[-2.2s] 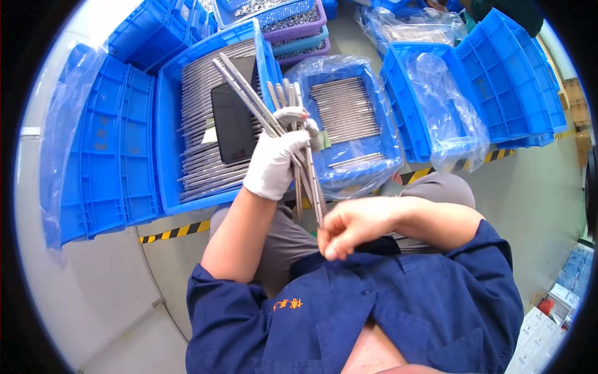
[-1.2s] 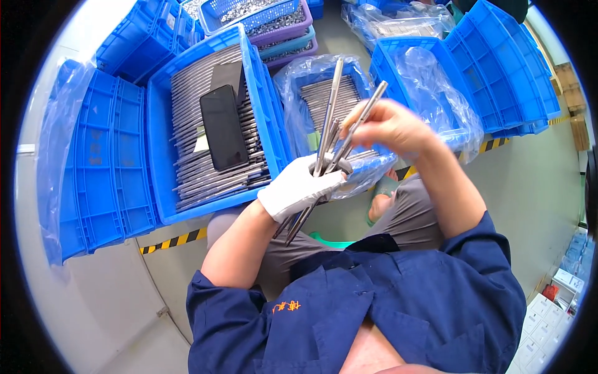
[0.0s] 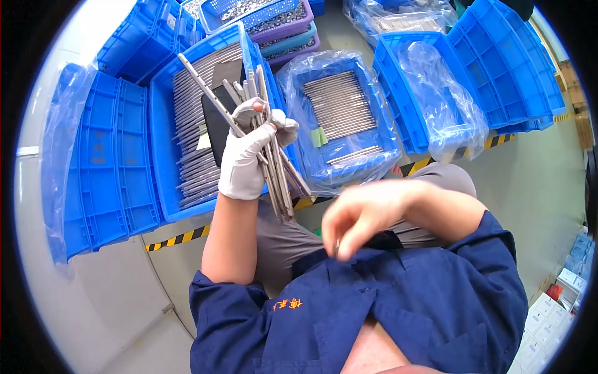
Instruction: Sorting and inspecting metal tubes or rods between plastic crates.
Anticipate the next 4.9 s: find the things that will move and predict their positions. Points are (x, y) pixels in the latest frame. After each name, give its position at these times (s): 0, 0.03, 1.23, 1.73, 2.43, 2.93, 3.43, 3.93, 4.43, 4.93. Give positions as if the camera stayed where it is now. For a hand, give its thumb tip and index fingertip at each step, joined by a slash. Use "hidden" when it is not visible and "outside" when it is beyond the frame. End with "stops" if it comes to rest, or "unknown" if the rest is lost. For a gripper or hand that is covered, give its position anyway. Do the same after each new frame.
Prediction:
bundle of steel rods: (265, 145) (265, 143) (330, 178) (298, 159) (243, 146) (276, 136) (190, 134) (93, 174) (44, 229) hidden
small metal ring gauge: (337, 249) (339, 228) (358, 108) (372, 87) hidden hidden hidden (235, 151) (307, 106) hidden
left hand: (274, 125)/(264, 105) (282, 131)/(276, 112) (346, 184)/(353, 174) (326, 149)/(299, 100) (230, 111)/(239, 109) (276, 125)/(265, 125) (229, 144)/(210, 137) (111, 171)/(111, 160) (35, 213)/(35, 213) (61, 226)/(62, 227)
right hand: (346, 259)/(336, 254) (348, 230)/(339, 228) (356, 110)/(347, 108) (374, 81)/(361, 89) (347, 224)/(346, 220) (335, 120)/(317, 132) (244, 127)/(221, 133) (239, 136)/(228, 147) (310, 94)/(304, 104) (320, 90)/(309, 99)

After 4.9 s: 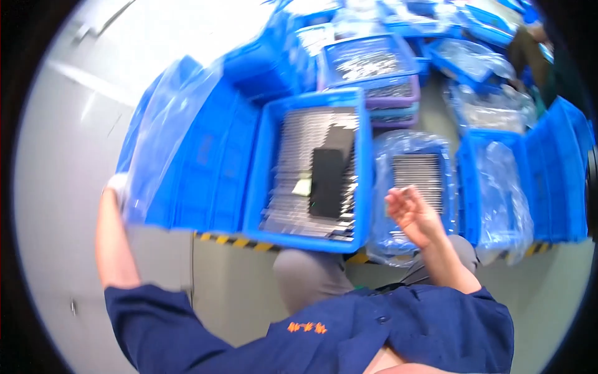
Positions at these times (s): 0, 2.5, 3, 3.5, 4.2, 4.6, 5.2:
small metal ring gauge: hidden hidden hidden (529, 251) (513, 235) (510, 233) (509, 232)

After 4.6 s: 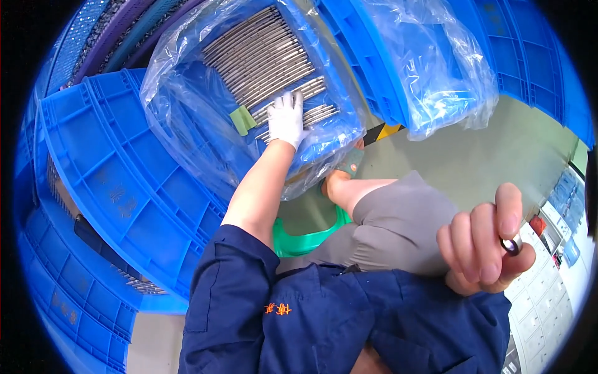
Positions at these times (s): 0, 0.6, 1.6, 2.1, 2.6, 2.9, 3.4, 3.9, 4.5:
bundle of steel rods: (297, 117) (291, 118) (258, 111) (272, 361) outside outside (148, 319) (158, 332) (161, 335)
small metal ring gauge: (509, 246) (507, 246) (444, 223) hidden hidden hidden hidden hidden (189, 313)
left hand: (310, 128)/(298, 93) (308, 112)/(308, 96) (189, 65)/(203, 73) (197, 323)/(214, 332) (178, 324)/(197, 325) outside/(300, 343) (201, 304)/(206, 281) (207, 314)/(213, 302) (213, 323)/(215, 303)
right hand: (533, 251)/(509, 225) (529, 250)/(505, 229) (458, 208)/(447, 207) (375, 301)/(324, 245) (279, 361)/(267, 348) (211, 368)/(207, 347) (232, 167)/(220, 157) (246, 220)/(207, 205) (223, 341)/(141, 261)

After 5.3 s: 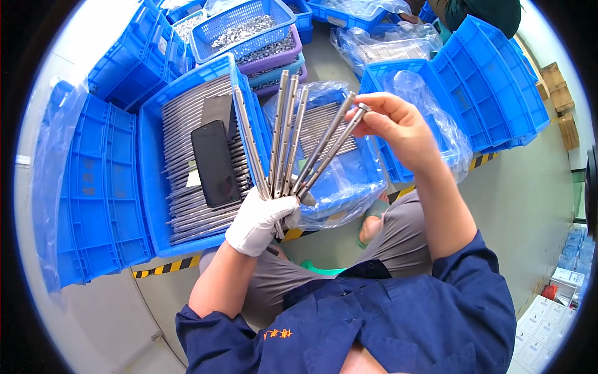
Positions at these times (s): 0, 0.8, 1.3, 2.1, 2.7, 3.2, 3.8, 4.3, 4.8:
bundle of steel rods: (283, 159) (280, 158) (276, 158) (279, 157) (275, 164) (283, 163) (291, 168) (293, 170) (287, 164)
small metal ring gauge: (363, 108) (315, 170) (315, 193) (387, 118) (310, 179) (306, 211) (355, 107) (358, 127) (309, 177)
left hand: (300, 201)/(304, 197) (299, 193)/(302, 186) (297, 194)/(302, 187) (296, 195)/(295, 186) (295, 193)/(296, 185) (300, 195)/(301, 180) (307, 204)/(307, 183) (304, 208)/(302, 194) (302, 195)/(306, 184)
right hand: (369, 114)/(355, 100) (314, 177)/(307, 168) (319, 189)/(311, 193) (393, 123)/(377, 111) (317, 180)/(312, 166) (303, 214)/(302, 220) (361, 108)/(351, 106) (359, 132)/(348, 125) (311, 176)/(305, 175)

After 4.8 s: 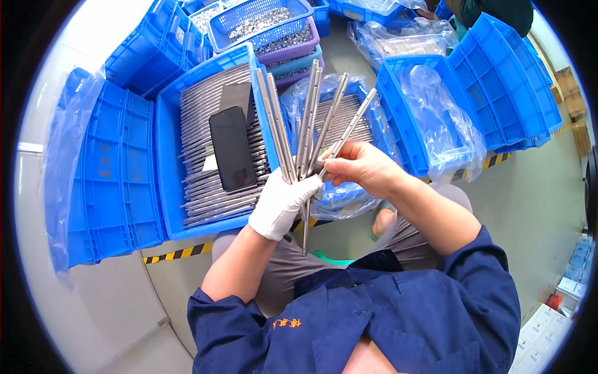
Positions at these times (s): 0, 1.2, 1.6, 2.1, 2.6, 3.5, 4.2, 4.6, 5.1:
bundle of steel rods: (305, 150) (316, 154) (317, 157) (310, 156) (296, 157) (317, 177) (304, 172) (293, 169) (283, 164)
small metal ring gauge: (326, 163) (385, 112) (371, 132) (333, 158) (324, 196) (369, 120) (354, 129) (339, 170) (332, 279)
left hand: (319, 180)/(323, 170) (322, 196)/(327, 181) (326, 199)/(328, 180) (324, 182)/(325, 172) (318, 178)/(319, 157) (336, 197)/(340, 187) (330, 184)/(326, 175) (314, 169)/(311, 153) (304, 170)/(294, 148)
right hand: (328, 162)/(322, 161) (389, 116)/(378, 108) (372, 140)/(367, 126) (339, 154)/(332, 148) (324, 200)/(319, 206) (373, 119)/(362, 117) (349, 137)/(343, 136) (341, 164)/(335, 170) (335, 278)/(329, 275)

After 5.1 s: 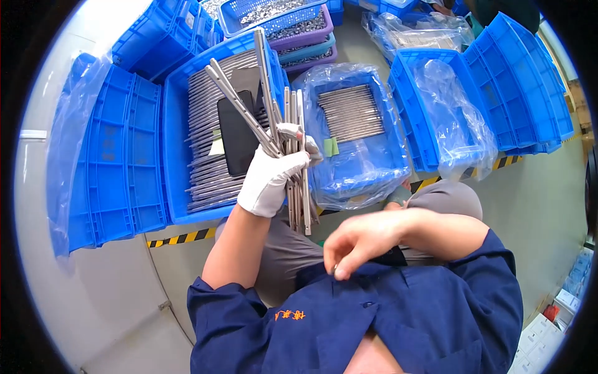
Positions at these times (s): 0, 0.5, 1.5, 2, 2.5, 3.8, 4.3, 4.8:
bundle of steel rods: (290, 150) (328, 166) (309, 161) (297, 153) (333, 172) (307, 166) (280, 156) (338, 188)
small metal ring gauge: (335, 270) (399, 96) (334, 174) (359, 141) (386, 106) (370, 130) (336, 272) (400, 97)
left hand: (311, 157)/(301, 135) (341, 199)/(346, 186) (334, 166)/(327, 149) (313, 166)/(312, 148) (340, 199)/(347, 187) (329, 162)/(328, 139) (296, 147)/(289, 120) (354, 205)/(362, 192)
right hand: (338, 270)/(332, 266) (408, 96)/(389, 90) (332, 175)/(330, 185) (359, 221)/(350, 215) (391, 104)/(381, 102) (371, 127)/(361, 132) (339, 271)/(332, 269) (409, 96)/(394, 93)

